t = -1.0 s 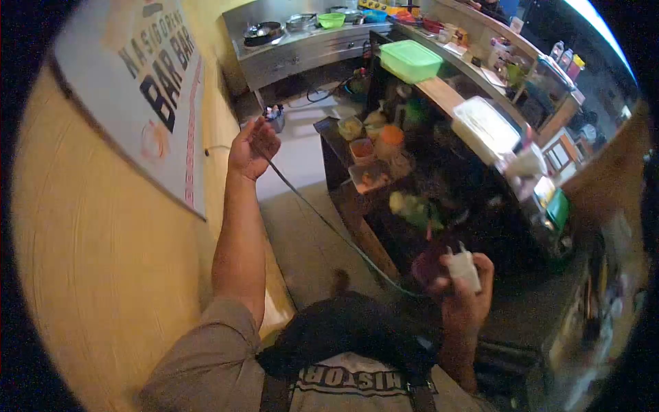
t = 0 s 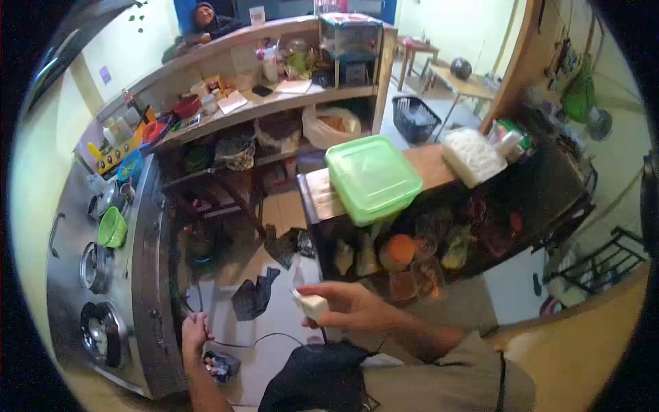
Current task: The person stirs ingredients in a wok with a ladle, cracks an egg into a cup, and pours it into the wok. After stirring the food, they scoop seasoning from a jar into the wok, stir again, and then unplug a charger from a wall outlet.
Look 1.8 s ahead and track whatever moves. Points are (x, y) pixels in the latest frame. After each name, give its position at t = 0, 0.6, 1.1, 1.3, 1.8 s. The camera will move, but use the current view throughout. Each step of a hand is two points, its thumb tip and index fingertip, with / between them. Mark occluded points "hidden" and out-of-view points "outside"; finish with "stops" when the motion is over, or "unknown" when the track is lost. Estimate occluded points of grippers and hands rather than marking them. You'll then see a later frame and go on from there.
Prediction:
white charger with green cable: (312, 305) (238, 125) (270, 35) (263, 36) (281, 23)
left hand: (201, 315)/(206, 320) (176, 213)/(177, 213) (202, 121)/(206, 118) (203, 112)/(205, 109) (210, 80)/(211, 73)
right hand: (321, 322)/(302, 289) (221, 128)/(239, 115) (286, 39)/(284, 38) (282, 36)/(279, 38) (307, 30)/(306, 31)

